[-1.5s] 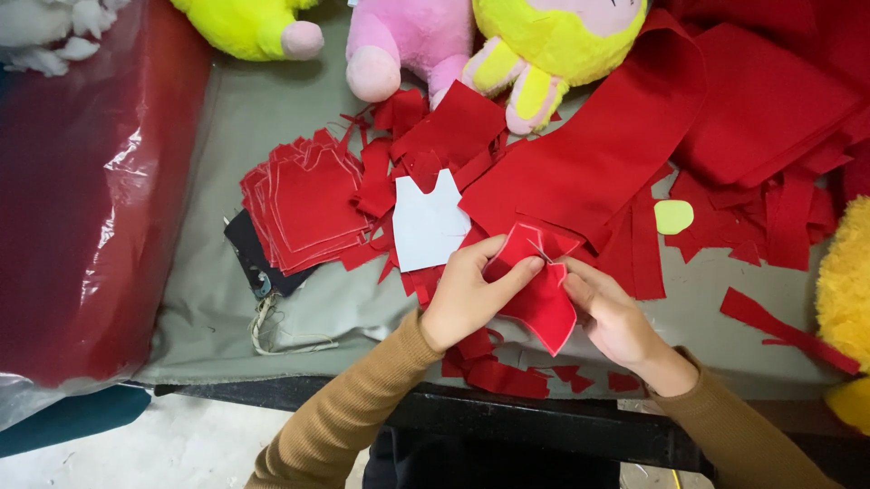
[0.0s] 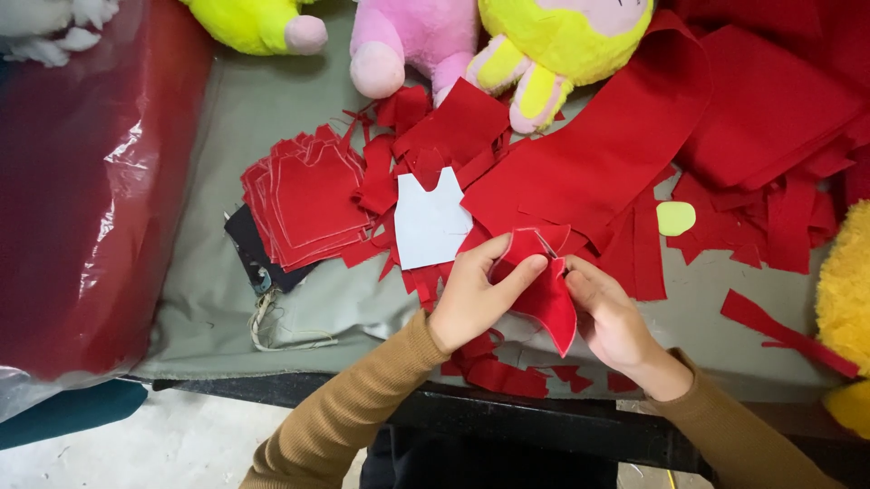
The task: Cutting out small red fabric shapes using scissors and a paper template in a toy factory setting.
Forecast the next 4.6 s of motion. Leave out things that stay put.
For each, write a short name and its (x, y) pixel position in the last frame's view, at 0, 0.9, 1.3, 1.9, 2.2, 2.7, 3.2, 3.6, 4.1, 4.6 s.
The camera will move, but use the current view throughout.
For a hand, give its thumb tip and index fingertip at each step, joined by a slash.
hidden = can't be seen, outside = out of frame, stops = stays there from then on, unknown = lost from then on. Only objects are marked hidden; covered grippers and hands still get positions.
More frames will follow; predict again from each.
red vest-shaped fabric piece: (541, 288) (536, 286) (540, 295) (540, 295) (540, 297) (547, 297) (547, 300) (547, 297) (526, 305) (518, 303)
left hand: (549, 254)/(547, 265) (533, 253)/(522, 265) (543, 251)/(535, 268) (546, 254)/(536, 268) (548, 261)/(536, 273) (551, 260)/(536, 278) (548, 266)/(536, 279) (548, 262)/(548, 259) (534, 250)/(535, 255) (533, 259)/(540, 257)

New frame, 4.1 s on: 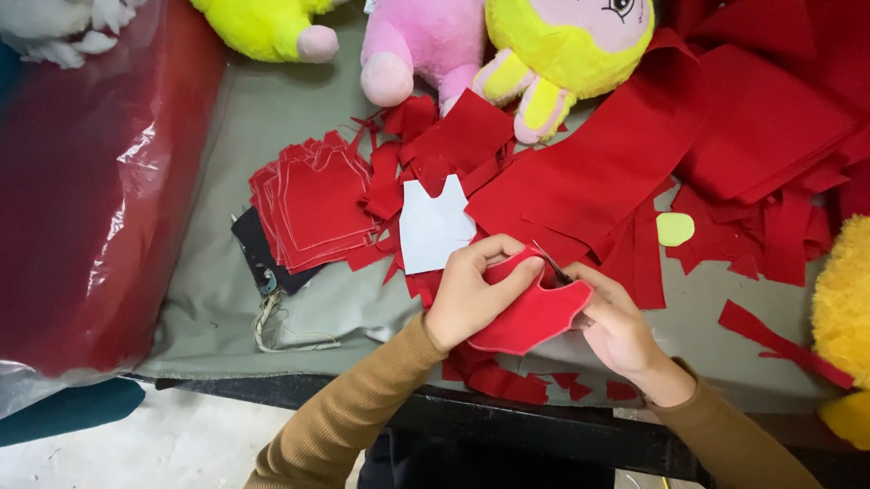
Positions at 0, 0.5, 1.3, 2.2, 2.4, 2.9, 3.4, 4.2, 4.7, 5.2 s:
red vest-shaped fabric piece: (530, 310) (523, 307) (522, 307) (520, 309) (518, 297) (519, 282) (533, 290) (518, 300) stops
small black scissors (thread snips): (556, 270) (557, 277) (557, 276) (558, 273) (585, 249) (576, 266) (565, 263) (562, 263) stops
left hand: (539, 256)/(540, 261) (538, 265)/(544, 263) (538, 267)/(541, 264) (544, 271)/(548, 267) (532, 254)/(537, 250) (517, 236)/(525, 241) (542, 260)/(533, 254) (539, 258)/(546, 254) stops
right hand: (576, 288)/(551, 295) (576, 291)/(550, 289) (571, 289)/(551, 285) (572, 285)/(557, 294) (597, 265)/(578, 278) (588, 280)/(565, 289) (579, 273)/(561, 292) (579, 274)/(553, 287) stops

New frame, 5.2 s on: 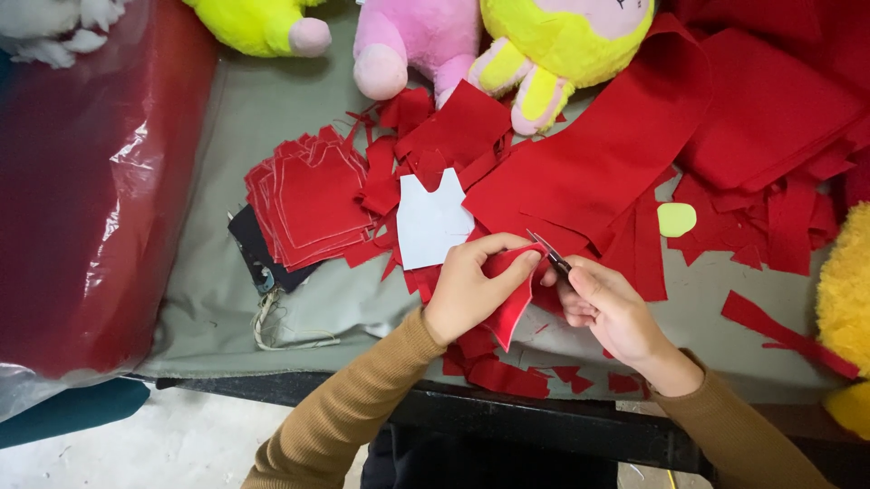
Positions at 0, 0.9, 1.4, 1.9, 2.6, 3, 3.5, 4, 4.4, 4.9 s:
red vest-shaped fabric piece: (513, 296) (512, 296) (512, 296) (511, 296) (511, 298) (511, 298) (514, 293) (510, 298) (505, 278) (545, 258)
small black scissors (thread snips): (559, 262) (556, 260) (558, 261) (557, 260) (557, 261) (563, 257) (585, 248) (571, 266) (569, 264) (616, 237)
left hand: (535, 251)/(544, 247) (535, 251)/(543, 247) (534, 251)/(543, 247) (534, 252)/(541, 248) (537, 251)/(542, 246) (537, 252)/(544, 248) (537, 250)/(540, 245) (525, 236)/(526, 232) (491, 211)/(502, 215) (511, 224)/(542, 225)
right hand: (572, 271)/(549, 285) (570, 270)/(555, 286) (570, 270)/(560, 290) (569, 269)/(562, 291) (568, 271)/(560, 289) (574, 266)/(560, 284) (594, 256)/(566, 261) (552, 291)/(549, 276) (547, 290)/(542, 278) (591, 255)/(598, 258)

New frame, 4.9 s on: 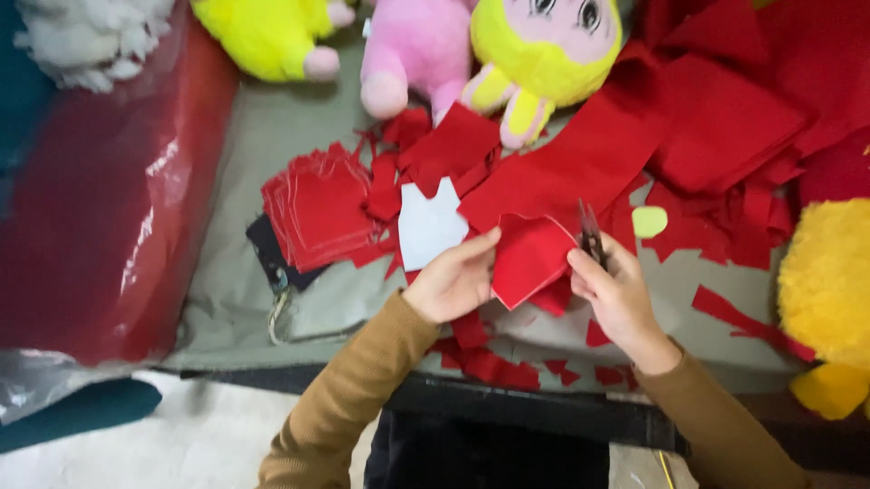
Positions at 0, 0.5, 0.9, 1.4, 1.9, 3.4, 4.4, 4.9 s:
red vest-shaped fabric piece: (530, 257) (534, 242) (493, 224) (476, 217) (487, 235) stops
small black scissors (thread snips): (591, 238) (604, 230) (553, 252) stops
left hand: (500, 227)/(527, 228) (533, 263)/(531, 264) (525, 232)/(519, 222) (522, 233)/(518, 232) (534, 253)/(511, 228) stops
right hand: (571, 254)/(577, 257) (604, 241)/(584, 237) (556, 269)/(543, 261) (560, 270)/(540, 264) (567, 258)/(545, 264) (565, 261)/(550, 271) (563, 262)/(548, 270) (562, 262)/(555, 279)

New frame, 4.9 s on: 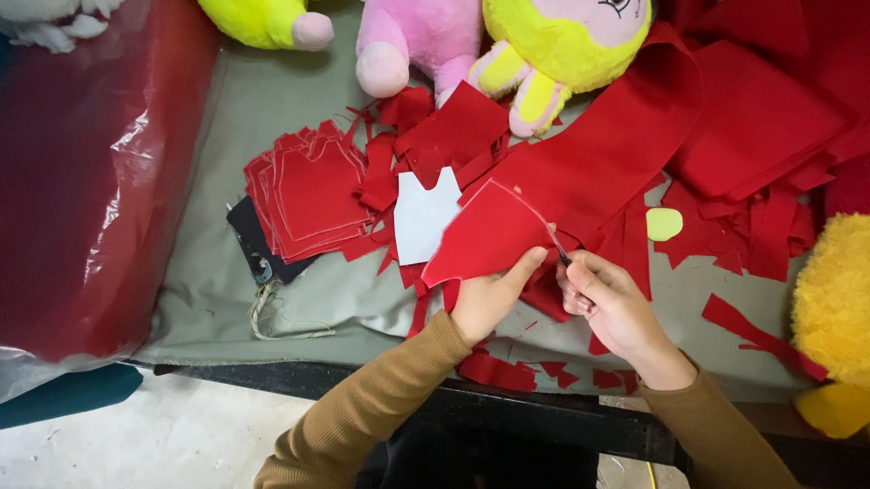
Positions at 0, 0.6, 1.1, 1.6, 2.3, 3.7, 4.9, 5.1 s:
left hand: (543, 252)/(524, 225) (537, 249)/(519, 223) (545, 257)/(520, 223) (544, 259)/(520, 225) (543, 255)/(521, 223) (530, 242)/(497, 214) (547, 255)/(517, 222) (547, 253)/(519, 220)

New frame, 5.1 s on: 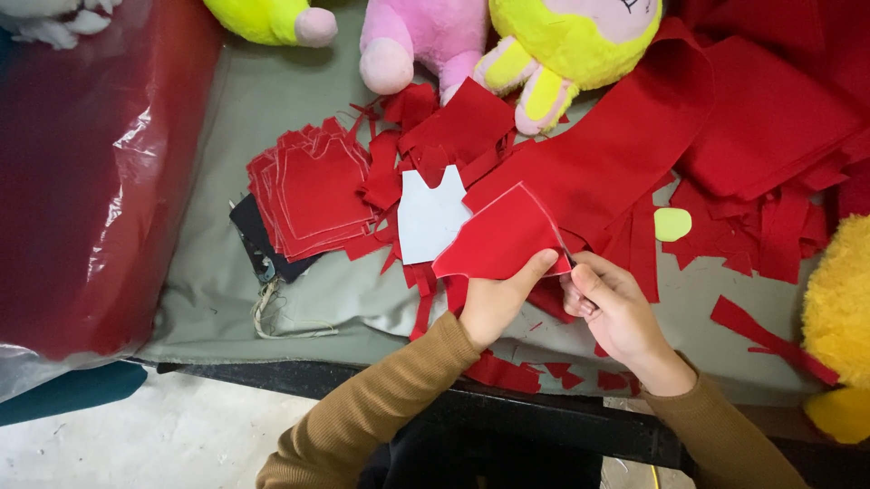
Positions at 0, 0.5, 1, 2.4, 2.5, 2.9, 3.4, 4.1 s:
red vest-shaped fabric piece: (504, 236) (505, 238) (506, 238) (517, 240) (517, 239) (517, 240) (518, 240) (524, 244)
left hand: (554, 253)/(526, 219) (559, 254)/(524, 222) (559, 254)/(522, 220) (573, 250)/(557, 253) (573, 250)/(562, 257) (574, 251)/(560, 256) (565, 249)/(554, 256) (574, 253)/(558, 259)

